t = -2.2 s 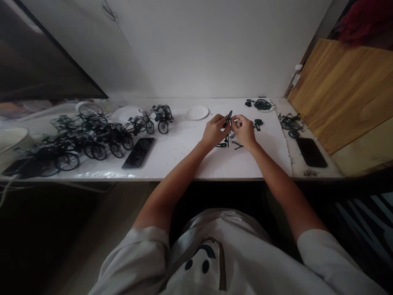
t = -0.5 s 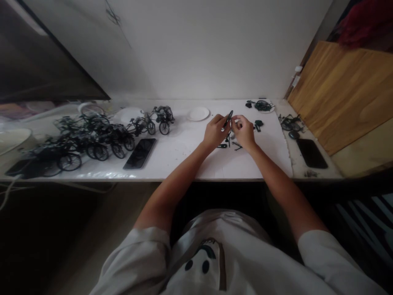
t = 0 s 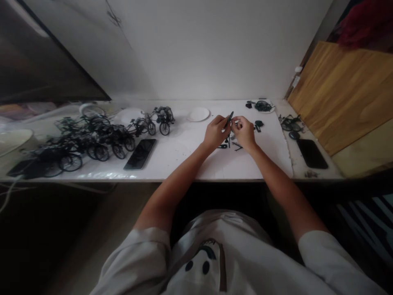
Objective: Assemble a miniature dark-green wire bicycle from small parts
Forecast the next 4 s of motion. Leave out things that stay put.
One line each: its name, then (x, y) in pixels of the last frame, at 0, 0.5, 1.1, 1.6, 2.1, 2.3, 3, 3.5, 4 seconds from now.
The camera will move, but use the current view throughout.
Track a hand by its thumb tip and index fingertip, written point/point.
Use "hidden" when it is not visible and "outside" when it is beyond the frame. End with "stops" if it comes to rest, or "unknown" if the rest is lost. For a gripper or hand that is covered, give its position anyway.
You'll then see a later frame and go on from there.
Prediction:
dark-green miniature bicycle frame with one wheel: (228, 125) (228, 125) (226, 121) (220, 117) (228, 114) (227, 115) (222, 119) (216, 117) (214, 116)
left hand: (229, 123)/(232, 118) (229, 124)/(231, 119) (226, 118)/(225, 115) (215, 111)/(213, 112) (218, 117)/(215, 114) (224, 119)/(223, 118) (226, 121)/(226, 123) (218, 118)/(219, 120) (216, 117)/(216, 120)
right hand: (231, 121)/(232, 123) (231, 122)/(232, 123) (231, 120)/(232, 123) (225, 127)/(232, 127) (230, 120)/(237, 127) (231, 120)/(236, 126) (230, 128)/(230, 126) (237, 127)/(239, 128) (255, 122)/(255, 122)

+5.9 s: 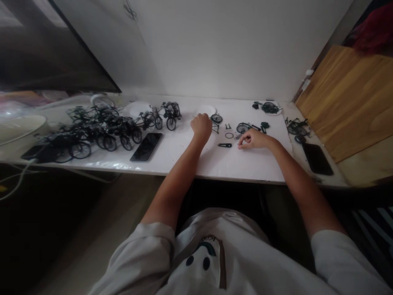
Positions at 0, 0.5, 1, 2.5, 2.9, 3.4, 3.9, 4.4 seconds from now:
small thin black bicycle part: (241, 144) (247, 126) hidden hidden hidden hidden hidden (244, 126)
left hand: (208, 120)/(207, 120) (237, 129)/(238, 126) (236, 122)/(233, 127) (236, 128)/(233, 129) (240, 131)/(238, 131) stops
right hand: (238, 149)/(240, 147) (244, 123)/(245, 124) (239, 137)/(240, 136) (238, 132)/(239, 133) (239, 125)/(239, 125) stops

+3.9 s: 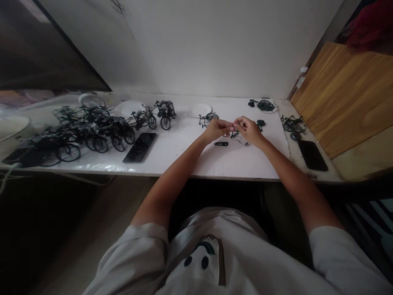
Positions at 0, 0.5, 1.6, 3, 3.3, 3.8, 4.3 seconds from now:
small thin black bicycle part: hidden (240, 124) (241, 124) (249, 119) (249, 119) (249, 120) hidden
right hand: (234, 125)/(235, 125) (234, 125)/(234, 124) (234, 127)/(235, 125) (242, 116)/(246, 117) (242, 118)/(243, 116) (242, 119)/(241, 117) (239, 123)/(239, 125)

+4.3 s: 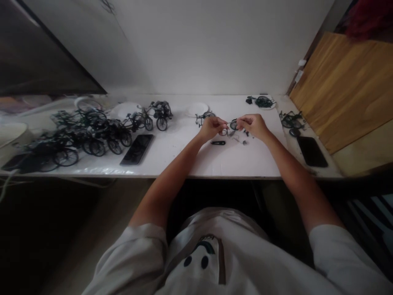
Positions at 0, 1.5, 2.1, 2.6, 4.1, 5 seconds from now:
left hand: (229, 127)/(225, 125) (230, 128)/(226, 128) (231, 121)/(232, 122) (224, 127)/(229, 126) (229, 123)/(231, 123) (250, 106)/(258, 105)
right hand: (235, 121)/(236, 123) (234, 122)/(238, 124) (237, 119)/(241, 124) (235, 122)/(239, 131) (242, 121)/(242, 120) (244, 116)/(243, 120)

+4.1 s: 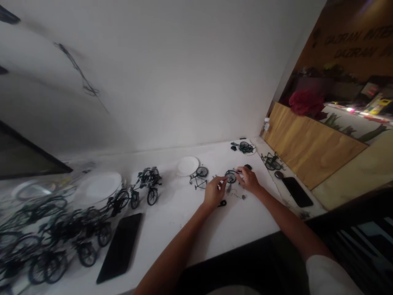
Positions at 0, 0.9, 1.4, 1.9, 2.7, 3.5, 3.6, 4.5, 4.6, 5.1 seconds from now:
left hand: (226, 180)/(228, 179) (270, 213)/(266, 193) unknown
right hand: (236, 174)/(235, 171) (238, 171)/(236, 172) (238, 172)/(236, 171) (237, 173)/(235, 173) (233, 179)/(231, 177) (232, 180)/(231, 179) (231, 185)/(229, 184) (229, 193)/(228, 191) stops

